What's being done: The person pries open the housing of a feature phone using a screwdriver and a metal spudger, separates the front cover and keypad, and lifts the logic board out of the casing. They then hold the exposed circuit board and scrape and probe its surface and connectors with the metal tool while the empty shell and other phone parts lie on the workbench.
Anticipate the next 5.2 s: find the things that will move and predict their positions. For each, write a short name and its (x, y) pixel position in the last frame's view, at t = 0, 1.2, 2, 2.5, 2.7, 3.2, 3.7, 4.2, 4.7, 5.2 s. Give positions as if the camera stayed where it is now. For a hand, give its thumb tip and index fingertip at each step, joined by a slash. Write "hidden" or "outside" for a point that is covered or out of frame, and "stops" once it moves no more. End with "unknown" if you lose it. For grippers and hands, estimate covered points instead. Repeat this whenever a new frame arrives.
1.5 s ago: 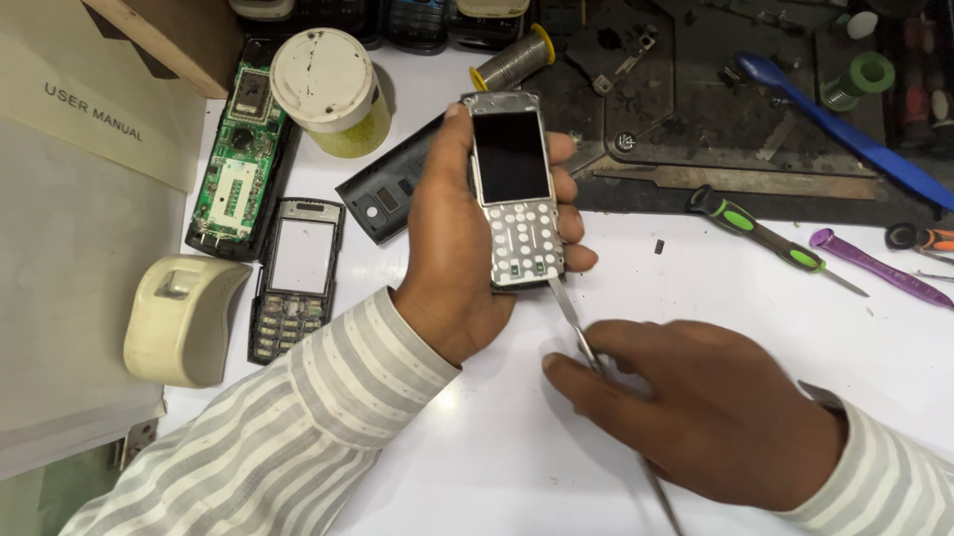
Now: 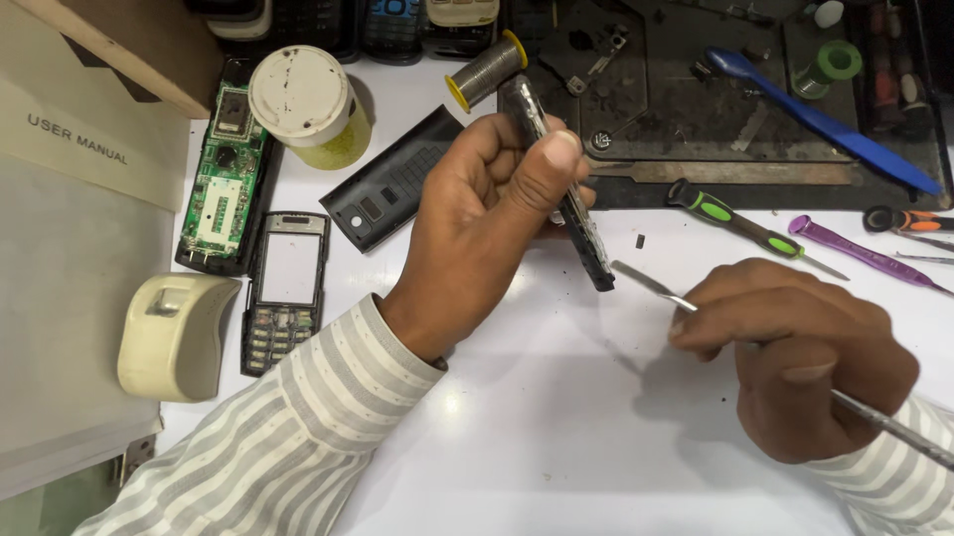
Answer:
green phone logic board with screen and keypad contacts: (568, 182) (555, 173) (556, 184) (566, 197) (570, 201) (565, 193) (576, 190) (614, 185) (578, 154) (597, 167)
black phone inner chassis: (559, 188) (546, 180) (545, 193) (556, 204) (559, 208) (554, 201) (564, 196) (603, 193) (567, 163) (581, 174)
metal spudger: (797, 375) (650, 405) (798, 373) (781, 386) (784, 383) (703, 419) (706, 418) (826, 400) (801, 414) (794, 417)
left hand: (558, 150)/(568, 140) (581, 175)/(540, 149) (483, 110)/(575, 142) (505, 120)/(597, 156) (517, 124)/(604, 160) (497, 125)/(584, 153) (518, 116)/(600, 145) (594, 185)/(634, 146) (584, 175)/(591, 113) (610, 202)/(605, 125)
right hand: (798, 347)/(704, 325) (592, 358)/(597, 323) (707, 308)/(699, 294) (683, 342)/(660, 329) (681, 334)/(656, 330) (627, 362)/(612, 327) (622, 359)/(613, 336) (729, 338)/(682, 355) (710, 365)/(682, 352) (712, 378)/(662, 369)

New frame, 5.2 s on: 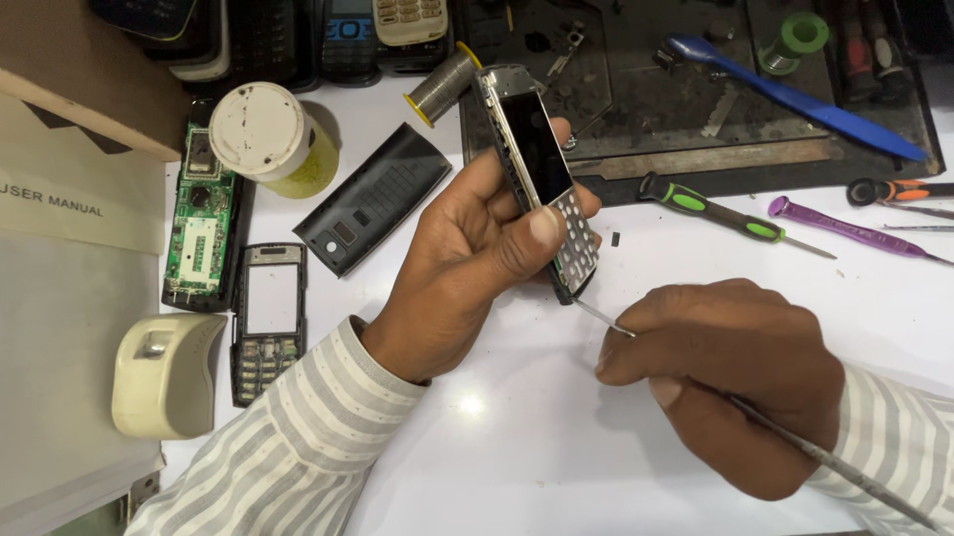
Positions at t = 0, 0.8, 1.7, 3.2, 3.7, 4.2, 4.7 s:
green phone logic board with screen and keypad contacts: (543, 179) (540, 174) (517, 166) (580, 195) (588, 189) (613, 171) (632, 157)
black phone inner chassis: (528, 188) (529, 184) (505, 179) (566, 214) (563, 216) (561, 208) (560, 203)
metal spudger: (760, 417) (713, 416) (705, 411) (747, 335) (766, 325) (790, 308) (853, 319)
left hand: (549, 218)/(554, 133) (575, 235)/(551, 156) (540, 197)/(530, 140) (602, 277)/(581, 188) (596, 267)/(587, 199) (579, 251)/(585, 196) (562, 233)/(581, 203)
right hand: (681, 381)/(628, 376) (653, 373)/(611, 363) (635, 351)/(617, 327) (613, 311)/(613, 221) (639, 277)/(616, 215) (671, 251)/(623, 211) (693, 234)/(638, 200)

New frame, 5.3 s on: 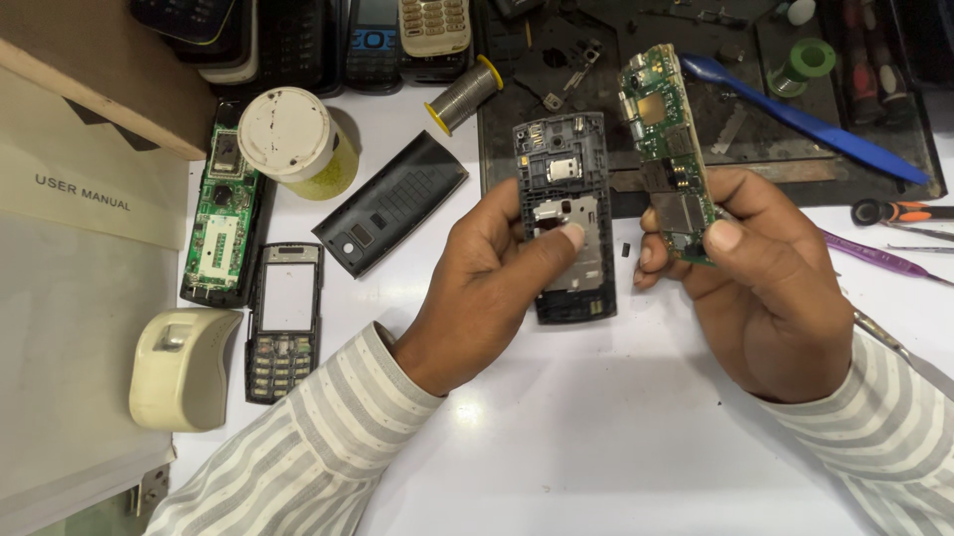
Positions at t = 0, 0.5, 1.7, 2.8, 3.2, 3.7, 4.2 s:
green phone logic board with screen and keypad contacts: (672, 155) (669, 156) (696, 143) (695, 142) (706, 134) (702, 135) (653, 177)
black phone inner chassis: (566, 217) (547, 230) (551, 193) (525, 135) (564, 173) (591, 187) (589, 177)
metal spudger: (865, 322) (896, 285) (913, 296) (915, 294) (921, 293) (918, 291) (897, 286)
left hand: (570, 237)/(583, 201) (553, 214)/(569, 198) (563, 255)/(498, 111) (496, 181)/(467, 126) (532, 252)/(561, 220) (544, 285)/(595, 263) (561, 232)/(541, 139)
right hand: (728, 232)/(672, 193) (756, 205)/(646, 182) (766, 201)/(677, 161) (765, 206)/(680, 166) (779, 193)/(699, 162) (772, 197)/(695, 168) (747, 224)/(654, 195)

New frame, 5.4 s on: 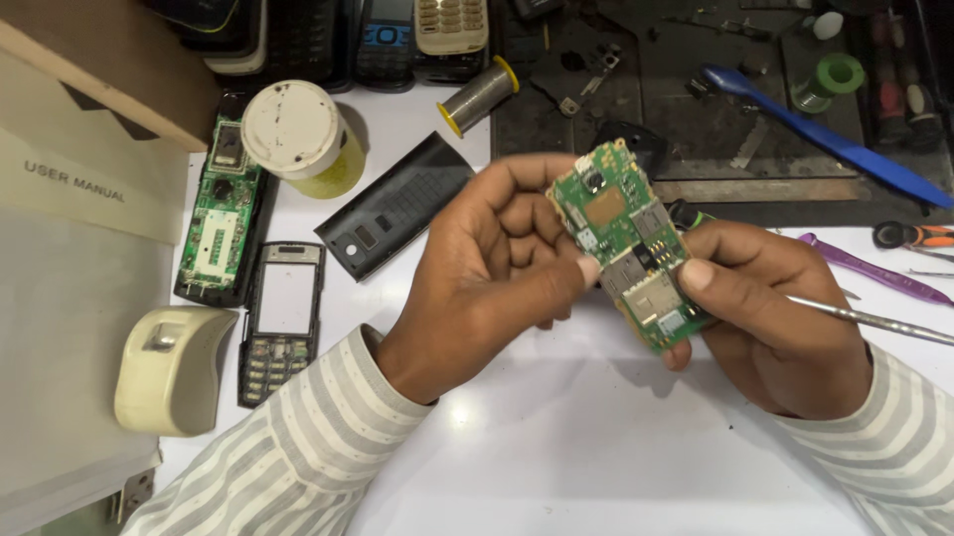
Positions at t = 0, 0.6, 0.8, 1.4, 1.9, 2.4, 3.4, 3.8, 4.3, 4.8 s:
green phone logic board with screen and keypad contacts: (630, 246) (633, 244) (633, 248) (631, 253) (642, 272) (637, 257) (623, 247) stops
left hand: (580, 270)/(582, 181) (602, 285)/(617, 272) (578, 279)/(619, 265) (589, 286)/(616, 284) (631, 316)/(627, 284) (616, 292)/(619, 260) (579, 263)/(599, 281) (577, 265)/(589, 288) (575, 259)/(605, 268) (575, 259)/(607, 225)
right hand: (699, 268)/(656, 284) (706, 260)/(649, 287) (696, 260)/(641, 292) (699, 271)/(642, 289) (689, 275)/(645, 310) (689, 259)/(642, 293) (684, 263)/(628, 279) (686, 264)/(628, 281) (683, 269)/(632, 286) (681, 274)/(641, 297)

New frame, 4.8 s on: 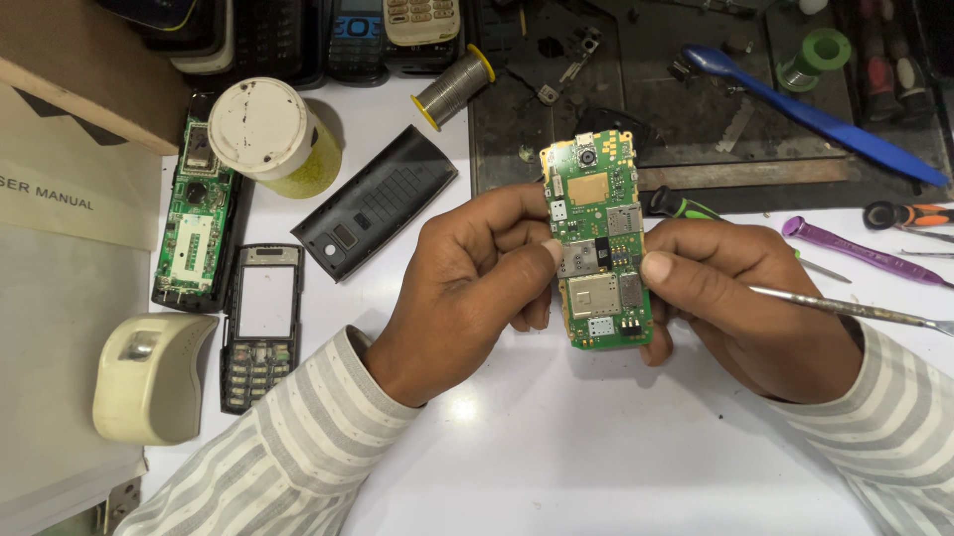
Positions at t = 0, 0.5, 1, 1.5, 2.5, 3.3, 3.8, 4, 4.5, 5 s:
green phone logic board with screen and keypad contacts: (598, 240) (596, 242) (595, 245) (595, 246) (595, 245) (595, 246) (596, 246) (595, 246) (597, 249) (606, 257)
left hand: (550, 253)/(583, 217) (539, 259)/(580, 220) (533, 265)/(584, 218) (531, 272)/(582, 217) (535, 271)/(583, 217) (545, 268)/(582, 216) (538, 268)/(581, 220) (538, 269)/(581, 218) (538, 250)/(582, 220) (551, 247)/(590, 236)

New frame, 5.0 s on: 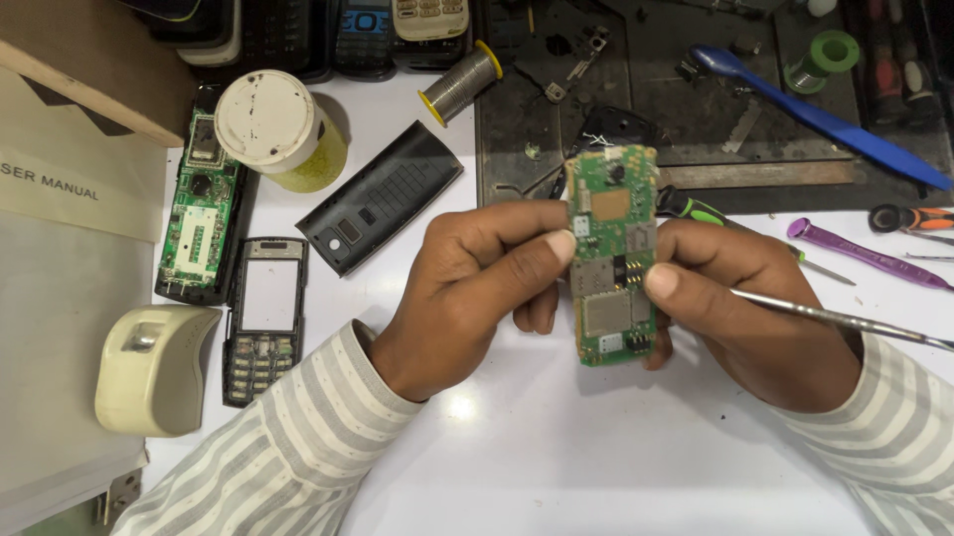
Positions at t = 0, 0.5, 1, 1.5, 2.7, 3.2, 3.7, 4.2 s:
green phone logic board with screen and keypad contacts: (613, 255) (628, 267) (629, 267) (634, 262) stops
left hand: (559, 243)/(597, 234) (571, 262)/(609, 250) (575, 264)/(614, 244) (575, 264)/(619, 247) (580, 256)/(623, 247) stops
right hand: (663, 278)/(616, 292) (657, 276)/(602, 275) (656, 279)/(607, 275) (662, 276)/(605, 274) (653, 274)/(615, 270) stops

